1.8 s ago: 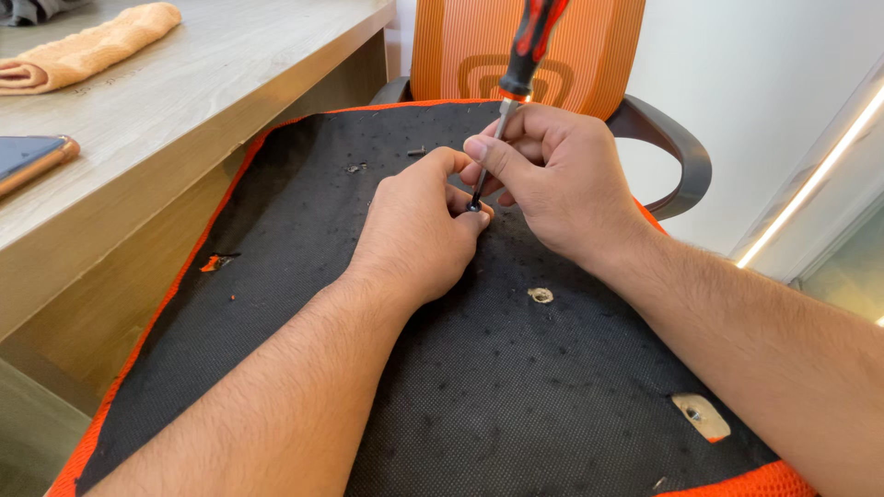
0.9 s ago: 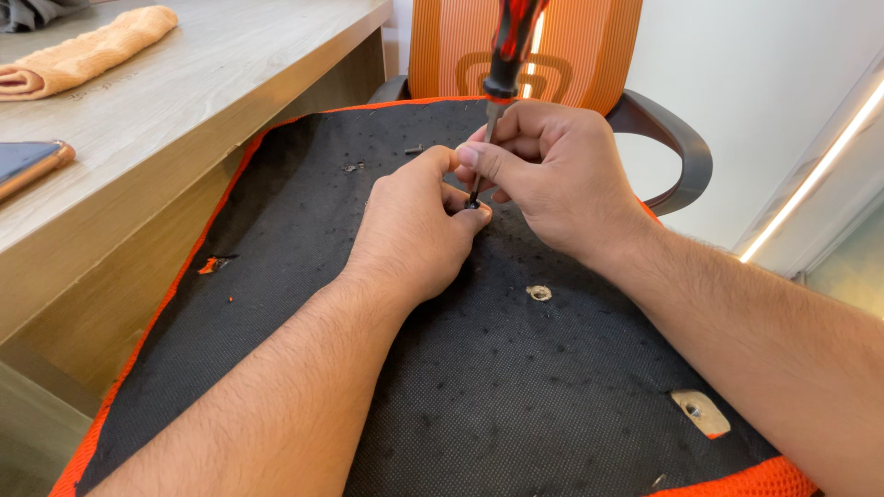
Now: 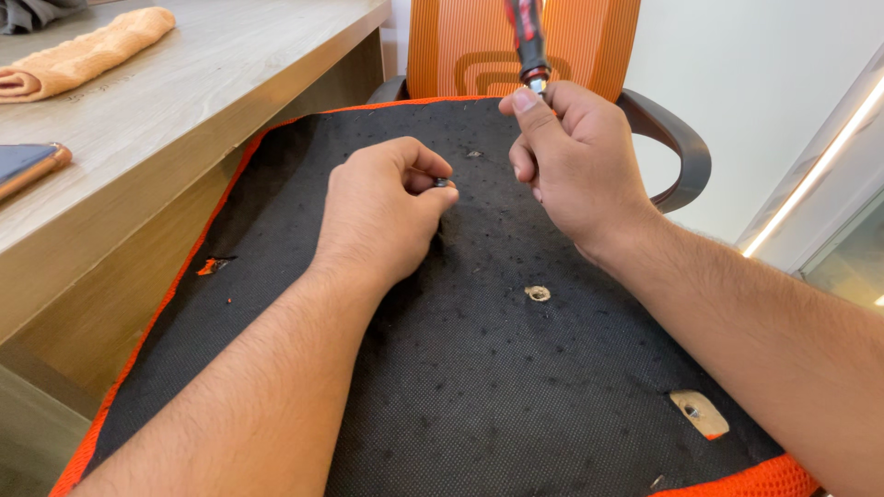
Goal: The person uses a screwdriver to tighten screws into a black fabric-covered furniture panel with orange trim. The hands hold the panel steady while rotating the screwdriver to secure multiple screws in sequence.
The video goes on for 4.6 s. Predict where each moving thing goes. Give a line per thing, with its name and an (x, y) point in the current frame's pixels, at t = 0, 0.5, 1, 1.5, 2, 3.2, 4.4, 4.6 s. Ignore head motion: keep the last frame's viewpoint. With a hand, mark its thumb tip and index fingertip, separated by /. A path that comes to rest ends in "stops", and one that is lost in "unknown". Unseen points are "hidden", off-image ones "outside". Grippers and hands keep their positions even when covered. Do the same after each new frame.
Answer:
red and black screwdriver: (535, 72) (441, 174) (431, 189) (432, 186) (453, 183) (454, 170) (456, 130) (442, 157)
small black screw: (443, 184) (374, 184) (373, 179) (373, 174) (373, 169) (389, 164) (397, 189) (391, 189)
left hand: (450, 193)/(440, 178) (381, 198)/(345, 160) (385, 198)/(308, 138) (384, 201)/(304, 134) (378, 181)/(312, 113) (393, 179)/(314, 106) (393, 205)/(360, 151) (390, 203)/(308, 130)
right hand: (523, 94)/(501, 122) (452, 183)/(456, 202) (447, 199)/(447, 211) (448, 194)/(444, 204) (466, 189)/(476, 202) (470, 175)/(468, 186) (479, 148)/(464, 161) (463, 165)/(461, 189)

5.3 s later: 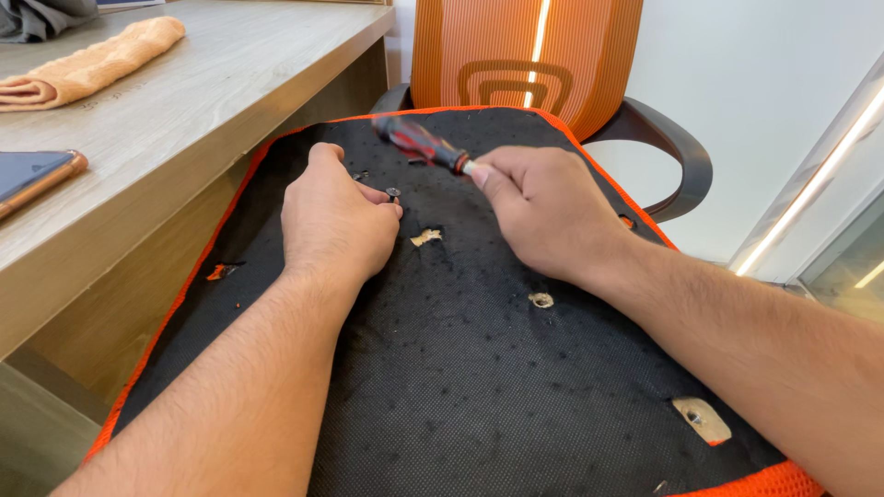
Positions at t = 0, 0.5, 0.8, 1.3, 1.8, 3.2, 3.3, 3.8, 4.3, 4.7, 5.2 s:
red and black screwdriver: (460, 163) (443, 183) (452, 150) (440, 188) (457, 189) (456, 150) (444, 170) (459, 163) (457, 145) (446, 177) (464, 189)
small black screw: (392, 196) (394, 194) (392, 195) (389, 197) (385, 171) (390, 192) (389, 192) (389, 193) (399, 193) (390, 189) (395, 179)
left hand: (392, 210)/(336, 156) (397, 210)/(328, 153) (395, 209)/(335, 160) (395, 211)/(338, 163) (387, 186)/(322, 124) (393, 207)/(335, 159) (393, 204)/(334, 157) (390, 208)/(335, 158) (400, 208)/(354, 159) (393, 202)/(340, 151) (391, 194)/(335, 129)
right hand: (480, 172)/(475, 184) (469, 193)/(465, 208) (473, 160)/(460, 166) (459, 189)/(449, 196) (477, 189)/(475, 199) (482, 163)/(468, 173) (468, 180)/(469, 198) (483, 175)/(476, 188) (483, 155)/(468, 168) (472, 184)/(473, 205) (476, 186)/(474, 197)

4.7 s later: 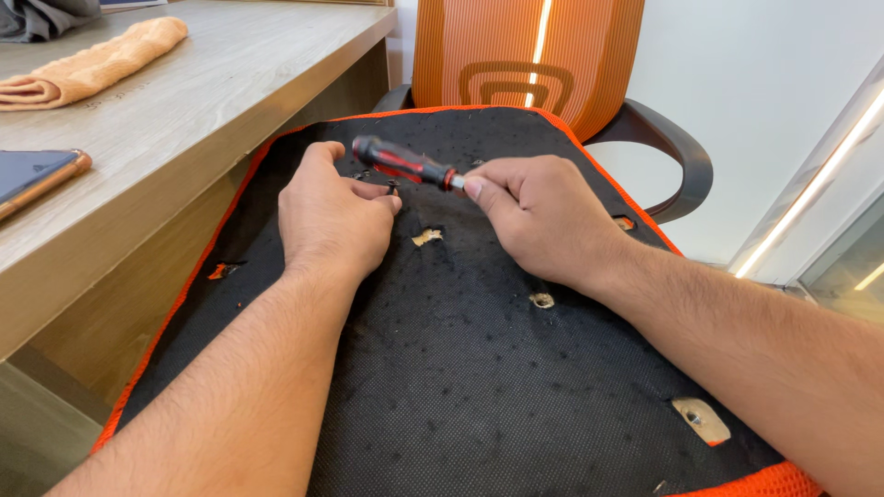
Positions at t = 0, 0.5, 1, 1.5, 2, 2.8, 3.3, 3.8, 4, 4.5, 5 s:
red and black screwdriver: (446, 178) (464, 189) (455, 152) (446, 197) (449, 193) (439, 188) (438, 192) (442, 169) (438, 181) (442, 162) (437, 191)
left hand: (393, 203)/(341, 152) (392, 195)/(335, 129) (396, 211)/(337, 143) (391, 211)/(339, 143) (385, 198)/(345, 154) (398, 209)/(345, 163) (400, 208)/(349, 164) (396, 209)/(348, 163) (395, 208)/(356, 172) (396, 207)/(347, 163) (398, 207)/(349, 166)
right hand: (473, 185)/(473, 206) (476, 187)/(474, 198) (482, 167)/(471, 176) (464, 200)/(462, 206) (473, 199)/(471, 211) (469, 194)/(461, 200) (467, 197)/(459, 205) (469, 177)/(458, 183) (463, 187)/(455, 192) (473, 174)/(462, 179) (463, 195)/(456, 201)

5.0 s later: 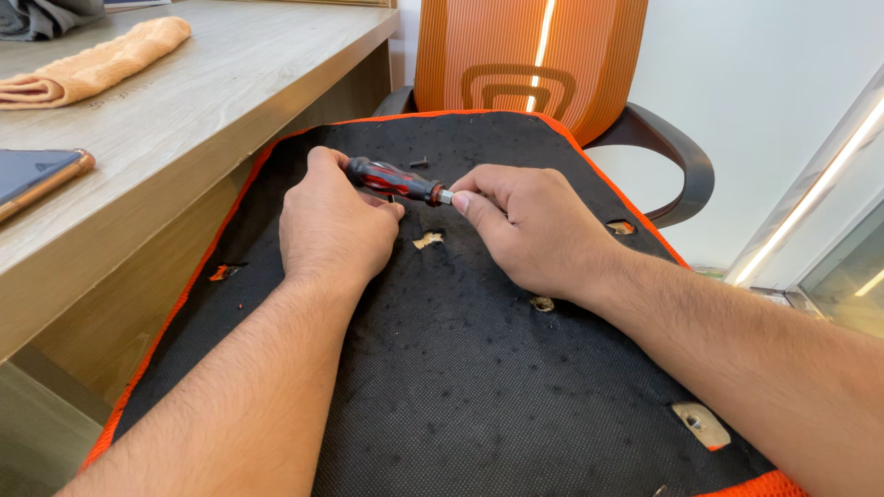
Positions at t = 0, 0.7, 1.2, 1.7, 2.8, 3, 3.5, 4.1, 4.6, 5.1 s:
red and black screwdriver: (435, 195) (433, 202) (435, 214) (447, 188) (503, 159) (504, 157) (524, 160) (534, 150) (539, 144) (568, 146)
small black screw: (391, 199) hidden hidden (392, 197) (424, 206) (433, 198) (471, 249) (478, 239) hidden hidden
left hand: (397, 210)/(348, 169) (398, 208)/(350, 171) (404, 211)/(351, 178) (384, 216)/(354, 175) (414, 199)/(425, 203) (427, 195)/(431, 192) (453, 237)/(463, 233) (484, 254)/(482, 232) (478, 247)/(469, 241) (471, 224)/(466, 218)
right hand: (462, 199)/(454, 205) (461, 210)/(456, 216) (444, 236)/(456, 217) (447, 201)/(453, 205) (521, 114)/(501, 140) (524, 112)/(506, 132) (547, 100)/(523, 128) (558, 92)/(535, 115) (566, 88)/(544, 107) (590, 76)/(563, 91)

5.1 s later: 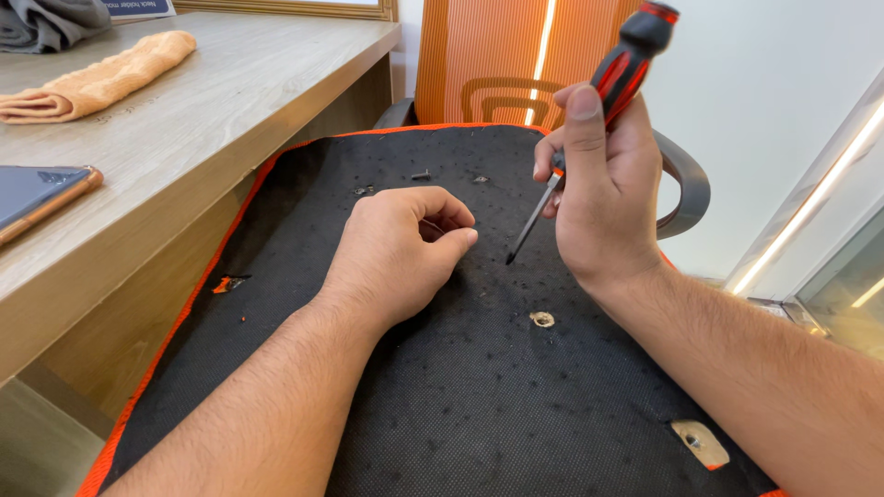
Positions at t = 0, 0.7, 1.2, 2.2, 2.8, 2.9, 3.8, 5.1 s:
red and black screwdriver: (566, 160) (513, 149) (535, 123) (516, 131) (513, 127) (512, 125) (512, 127) (500, 122)
small black screw: hidden hidden (474, 229) (480, 258) (484, 243) stops
left hand: (470, 237)/(466, 230) (462, 235)/(460, 228) (468, 239)/(473, 228) (487, 242)/(484, 233) (494, 253)/(490, 225) (495, 253)/(493, 230) (497, 249)/(488, 228) (493, 250)/(484, 227)
right hand: (586, 93)/(560, 106) (498, 148)/(499, 171) (529, 122)/(512, 126) (501, 142)/(498, 103) (492, 145)/(492, 127) (497, 146)/(495, 109) (488, 154)/(495, 162) (480, 164)/(467, 176)

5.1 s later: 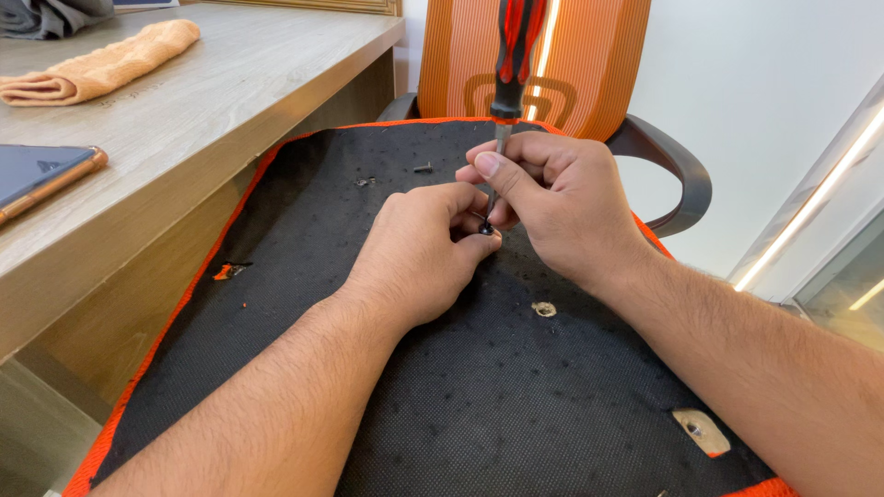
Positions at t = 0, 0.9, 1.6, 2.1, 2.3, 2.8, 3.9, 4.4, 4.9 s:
red and black screwdriver: (506, 113) (543, 113) (522, 119) (522, 121) (524, 120) (509, 122) (533, 117) (518, 121) (531, 124)
right hand: (484, 156)/(471, 168) (514, 128)/(499, 146) (492, 141)/(488, 166) (494, 143)/(485, 161) (495, 156)/(485, 156) (488, 157)/(486, 169) (504, 139)/(494, 157) (489, 154)/(488, 167) (495, 149)/(496, 170)

